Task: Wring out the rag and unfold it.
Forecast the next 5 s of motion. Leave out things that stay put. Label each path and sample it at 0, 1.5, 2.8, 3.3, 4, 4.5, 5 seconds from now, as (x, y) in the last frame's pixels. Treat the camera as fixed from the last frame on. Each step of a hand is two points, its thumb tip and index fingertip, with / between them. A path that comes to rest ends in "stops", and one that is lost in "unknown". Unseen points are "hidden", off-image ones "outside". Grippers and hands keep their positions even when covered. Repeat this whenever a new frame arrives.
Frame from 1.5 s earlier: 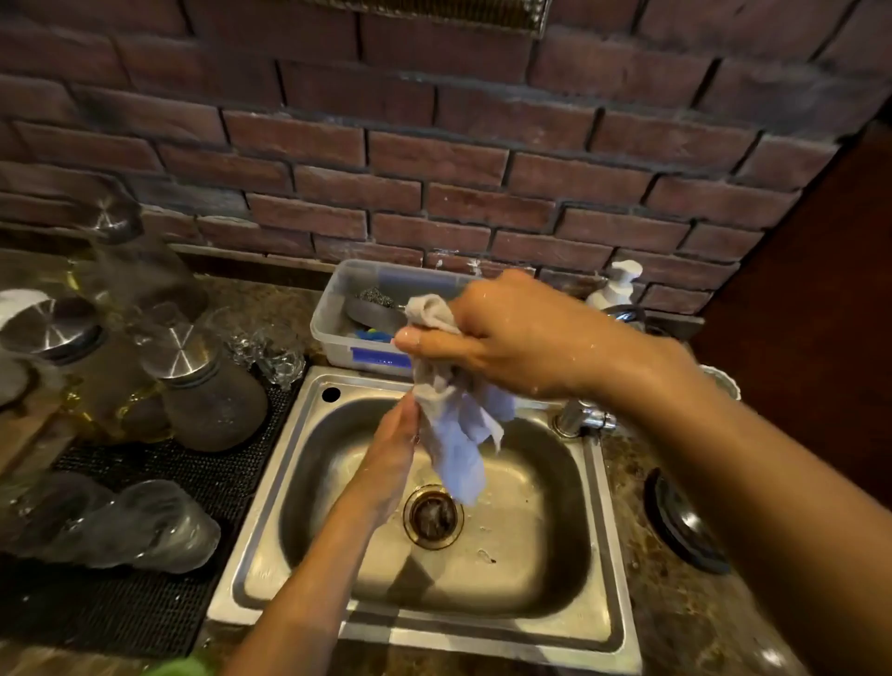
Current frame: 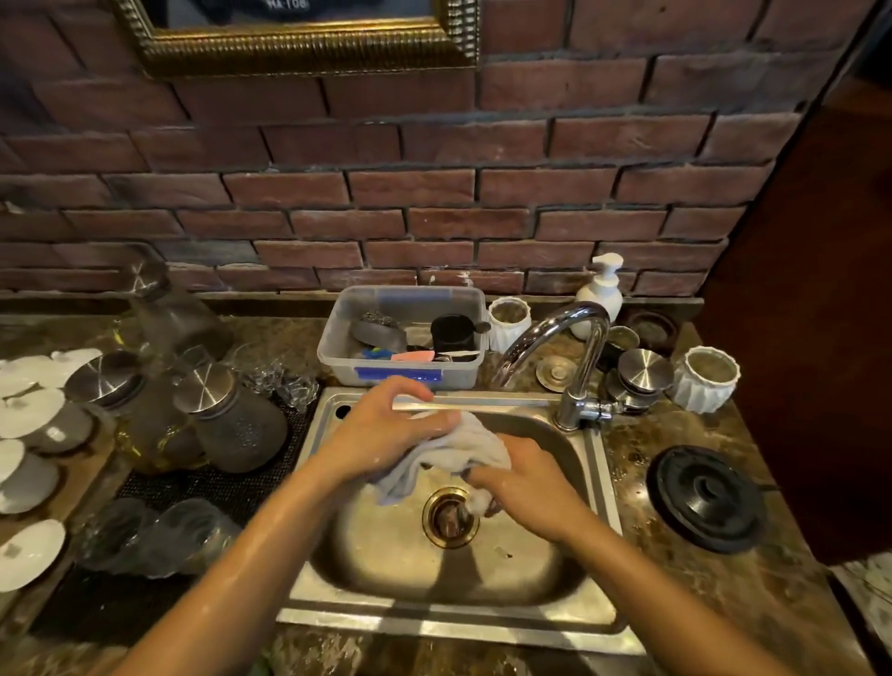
white cloth rag: (449, 452) hidden (488, 498) (480, 485) (465, 463) (474, 468) (476, 451)

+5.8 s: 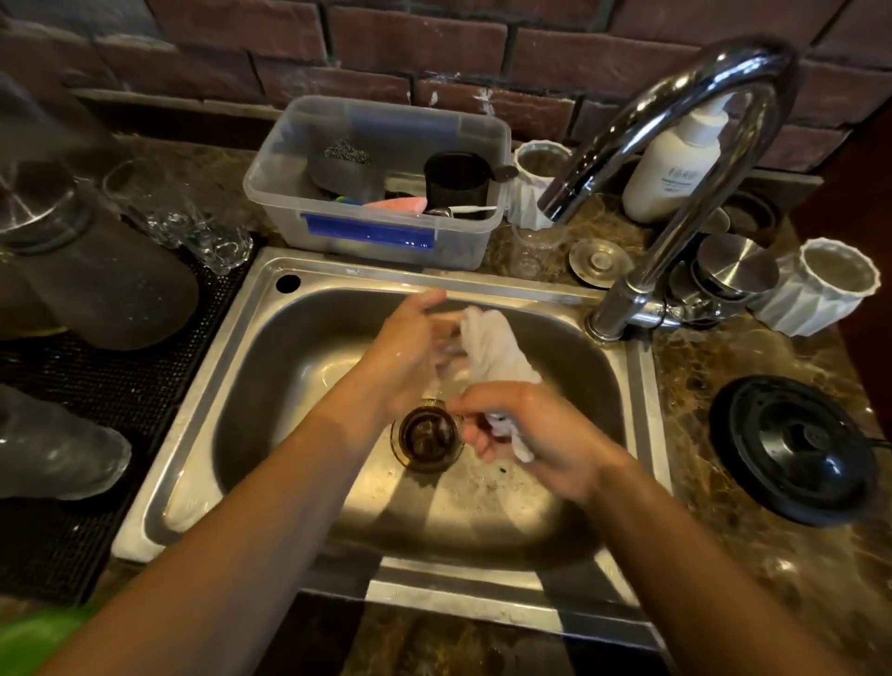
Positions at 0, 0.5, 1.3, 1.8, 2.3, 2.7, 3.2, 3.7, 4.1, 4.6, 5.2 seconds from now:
white cloth rag: (496, 365) (491, 371) (483, 379) (474, 387) (513, 388) (615, 394) hidden hidden hidden hidden hidden

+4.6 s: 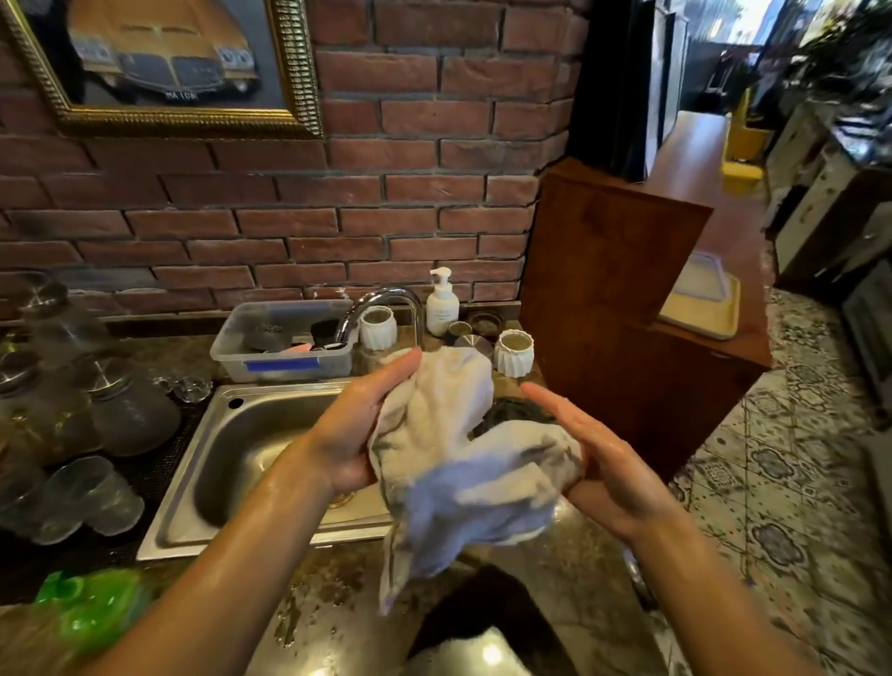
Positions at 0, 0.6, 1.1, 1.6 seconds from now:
white cloth rag: (460, 467) (567, 453) (550, 412) (542, 575)
left hand: (424, 357)/(464, 376) (527, 362)/(523, 383) (466, 403)/(475, 386) outside
right hand: (548, 413)/(518, 389) (633, 419)/(625, 420) (620, 388)/(616, 377) (634, 663)/(621, 661)

